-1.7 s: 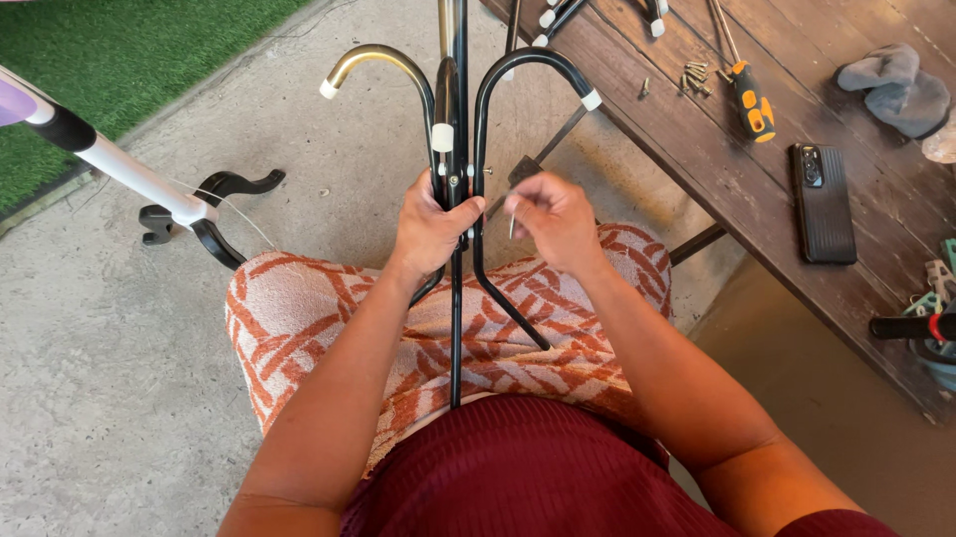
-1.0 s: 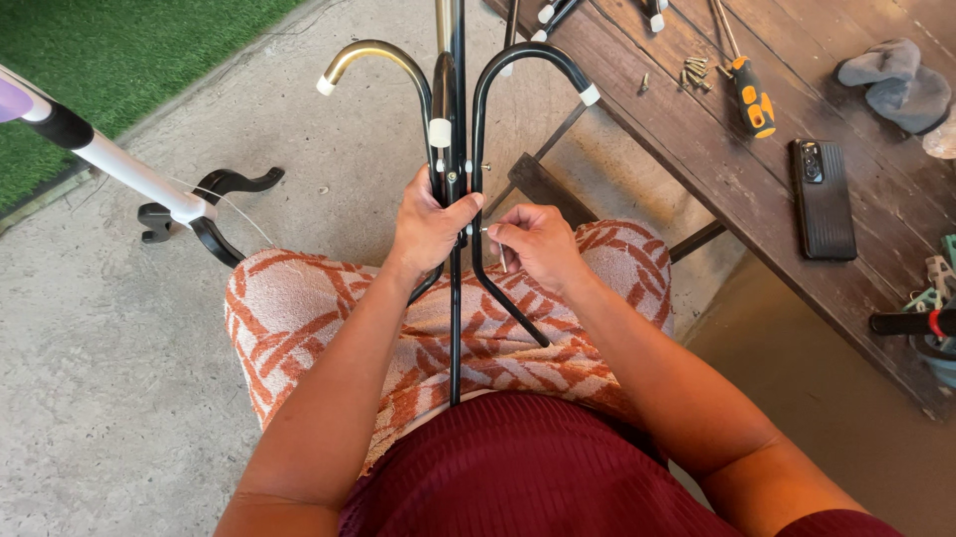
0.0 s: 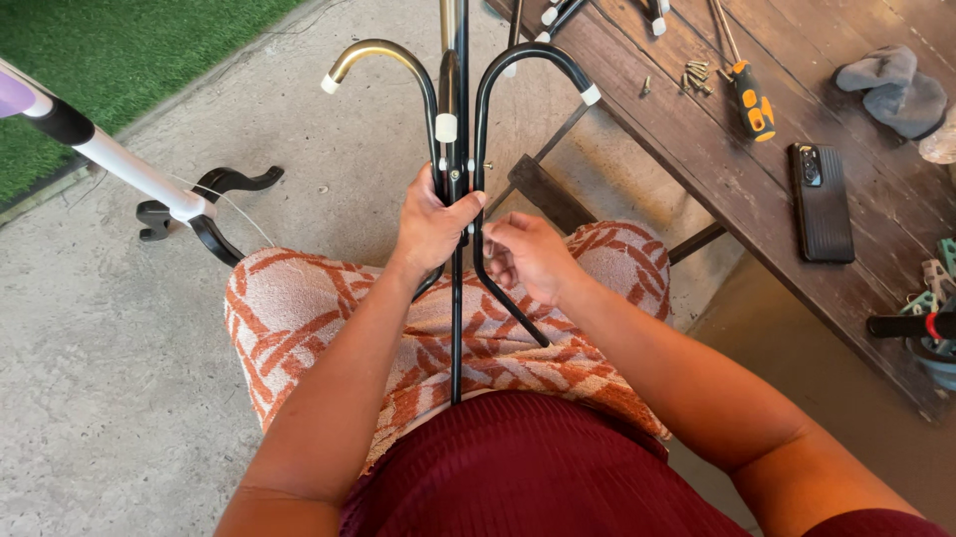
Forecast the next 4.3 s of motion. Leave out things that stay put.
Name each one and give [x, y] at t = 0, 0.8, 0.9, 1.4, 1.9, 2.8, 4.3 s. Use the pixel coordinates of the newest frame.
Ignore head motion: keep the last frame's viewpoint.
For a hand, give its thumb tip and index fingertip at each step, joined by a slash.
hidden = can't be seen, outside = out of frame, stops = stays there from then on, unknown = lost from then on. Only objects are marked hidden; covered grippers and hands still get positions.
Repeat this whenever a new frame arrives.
silver hex key: [491, 243] [497, 227] [504, 218] [495, 238] [497, 216] [501, 210] [521, 232]
right hand: [486, 232]/[489, 238] [498, 220]/[499, 220] [496, 209]/[494, 213] [492, 258]/[480, 252] [492, 195]/[509, 202] [502, 202]/[492, 199] [519, 218]/[514, 217]

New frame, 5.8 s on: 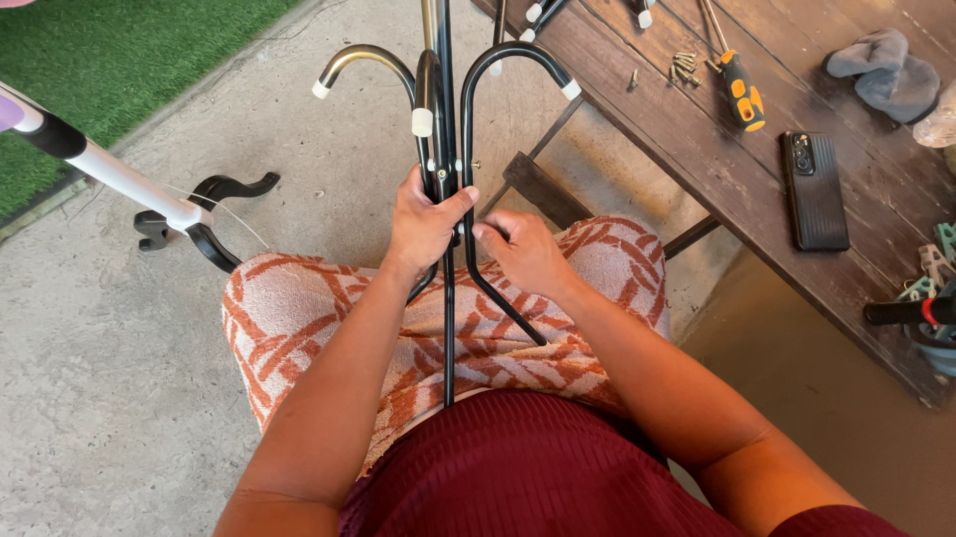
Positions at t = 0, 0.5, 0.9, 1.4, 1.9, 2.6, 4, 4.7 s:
black coat rack pole with hooks: [442, 143] [437, 131] [429, 127] [439, 130] [441, 130] [447, 136] [436, 130] [429, 130]
black curved hook with white caps: [468, 172] [507, 137] [513, 124] [495, 141] [479, 145] [474, 148] [506, 111] [471, 140]
silver hex key: hidden [640, 84] [655, 63] hidden hidden hidden hidden hidden
right hand: [478, 231]/[487, 245] [634, 100]/[646, 91] [643, 78]/[664, 63] [537, 154]/[546, 172] [477, 159]/[482, 171] [483, 166]/[485, 165] [638, 67]/[661, 55] [488, 306]/[494, 294]

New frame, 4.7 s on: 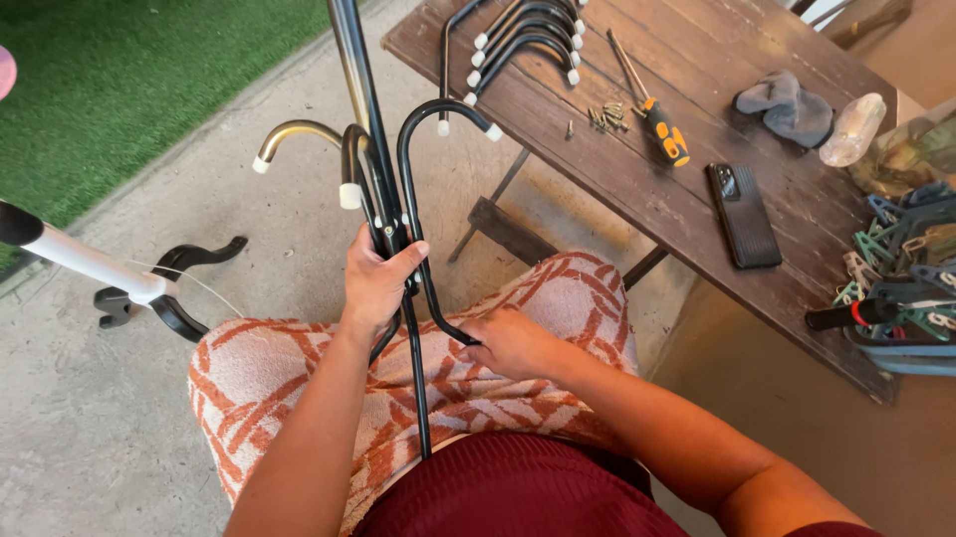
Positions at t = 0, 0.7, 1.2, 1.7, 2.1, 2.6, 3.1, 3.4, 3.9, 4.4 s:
black coat rack pole with hooks: [384, 191] [410, 190] [409, 200] [416, 199] [400, 199] [379, 108] [374, 179] [380, 207] [379, 211] [393, 216]
black curved hook with white caps: [415, 227] outside outside outside outside [418, 77] stops
silver hex key: hidden hidden hidden hidden hidden [487, 203] [449, 183] [452, 196] [430, 201] [439, 204]
left hand: [423, 241]/[406, 233] [440, 261]/[426, 248] [436, 265]/[425, 247] [441, 269]/[428, 250] [429, 261]/[416, 247] [424, 167]/[385, 141] [413, 226]/[387, 207] [417, 246]/[409, 231] [415, 249]/[406, 238] [425, 258]/[409, 231]
right hand: [458, 354]/[463, 341] [434, 36]/[457, 48] [433, 6]/[452, 10] outside outside [478, 182]/[466, 172] [450, 202]/[443, 185] [443, 216]/[440, 213] [425, 224]/[426, 218] [435, 228]/[435, 221]

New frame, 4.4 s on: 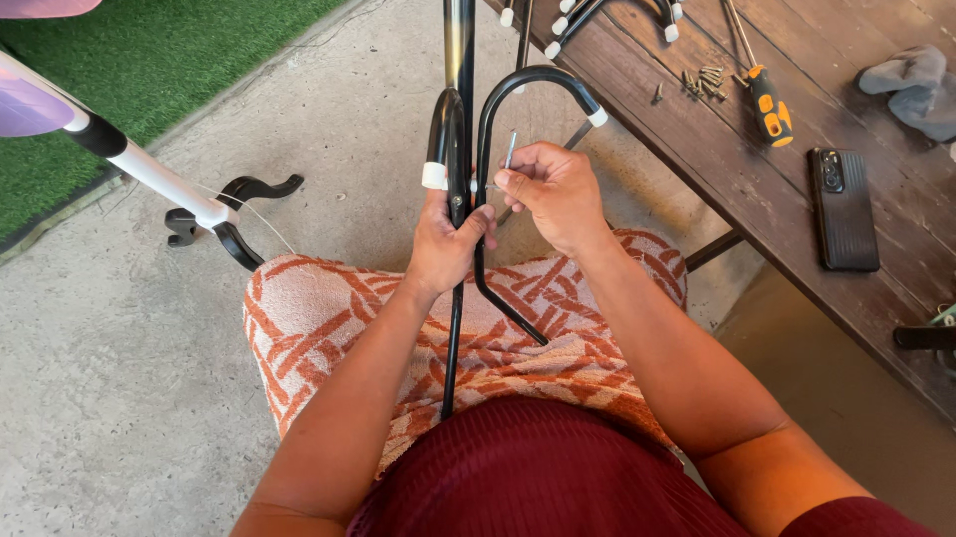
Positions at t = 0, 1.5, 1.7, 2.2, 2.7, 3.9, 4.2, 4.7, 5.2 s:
silver hex key: [509, 152] [491, 190] [488, 197] [500, 199] [497, 166] [499, 194] [497, 197] [491, 190] [493, 203]
left hand: [488, 208]/[474, 179] [485, 208]/[476, 193] [477, 209]/[469, 202] [486, 214]/[480, 204] [481, 212]/[475, 202] [483, 216]/[477, 205] [476, 210]/[472, 200] [456, 196]/[471, 199] [455, 196]/[469, 195]
right hand: [502, 177]/[502, 171] [483, 197]/[500, 204] [491, 236]/[492, 219] [501, 210]/[506, 209] [524, 176]/[506, 152] [503, 213]/[503, 212] [496, 216]/[501, 215] [497, 198]/[493, 206] [495, 236]/[493, 226]

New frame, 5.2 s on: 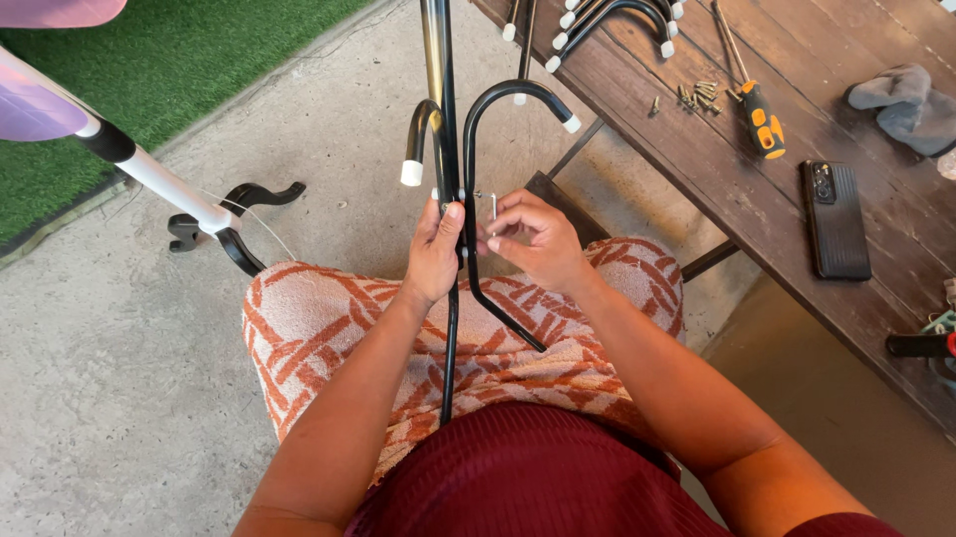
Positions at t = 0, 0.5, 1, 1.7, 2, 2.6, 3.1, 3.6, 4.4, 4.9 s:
black coat rack pole with hooks: [447, 167] [458, 171] [467, 170] [461, 169] [459, 169] [459, 170] [449, 165] [465, 177] [460, 155] [462, 151]
silver hex key: [493, 210] [510, 174] [504, 202] [501, 201] [500, 201] hidden hidden hidden hidden hidden
right hand: [495, 242]/[493, 233] [518, 155]/[506, 156] [501, 212]/[501, 205] [500, 187]/[500, 210] [495, 206]/[500, 196] [506, 206]/[506, 203] [470, 298]/[469, 296] [495, 312]/[494, 305] [685, 79]/[675, 64] [732, 29]/[720, 22]

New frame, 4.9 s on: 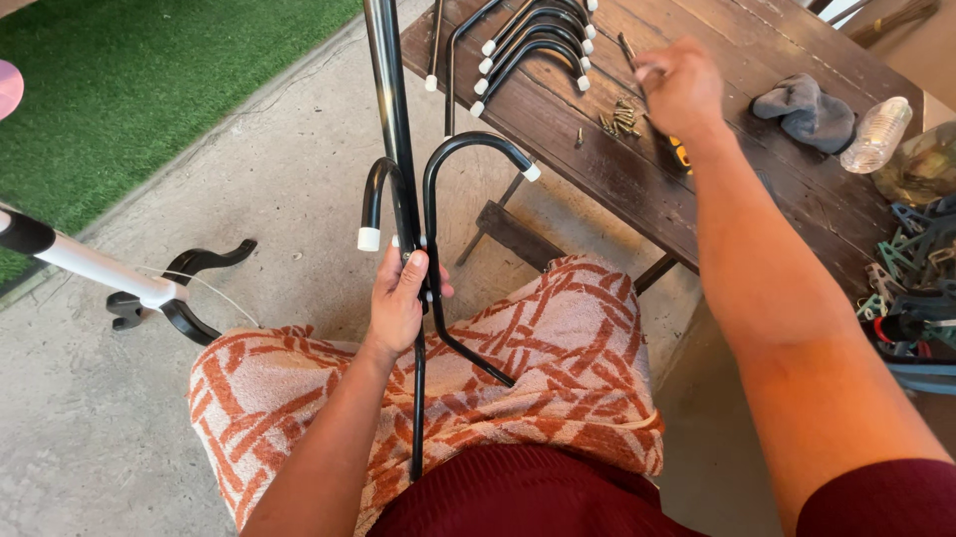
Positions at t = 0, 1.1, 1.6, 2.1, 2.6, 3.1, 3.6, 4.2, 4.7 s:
black coat rack pole with hooks: [406, 209] [378, 212] [387, 218] [395, 221] [388, 221] [379, 222] [388, 226] stops
silver hex key: hidden [469, 247] [452, 262] [451, 265] [443, 303] [444, 301] [449, 285] [445, 311] [449, 294]
left hand: [419, 252]/[431, 250] [417, 239]/[413, 240] [424, 252]/[418, 248] [429, 255]/[423, 256] [426, 258]/[418, 265] [424, 265]/[413, 261] [429, 271]/[416, 261] stops
right hand: [652, 70]/[640, 65] [458, 265]/[459, 255] [447, 275]/[450, 272] [448, 279]/[450, 276] [439, 322]/[460, 317] [441, 331]/[454, 325] [448, 264]/[444, 256] [448, 323]/[453, 305] [451, 299]/[450, 288]

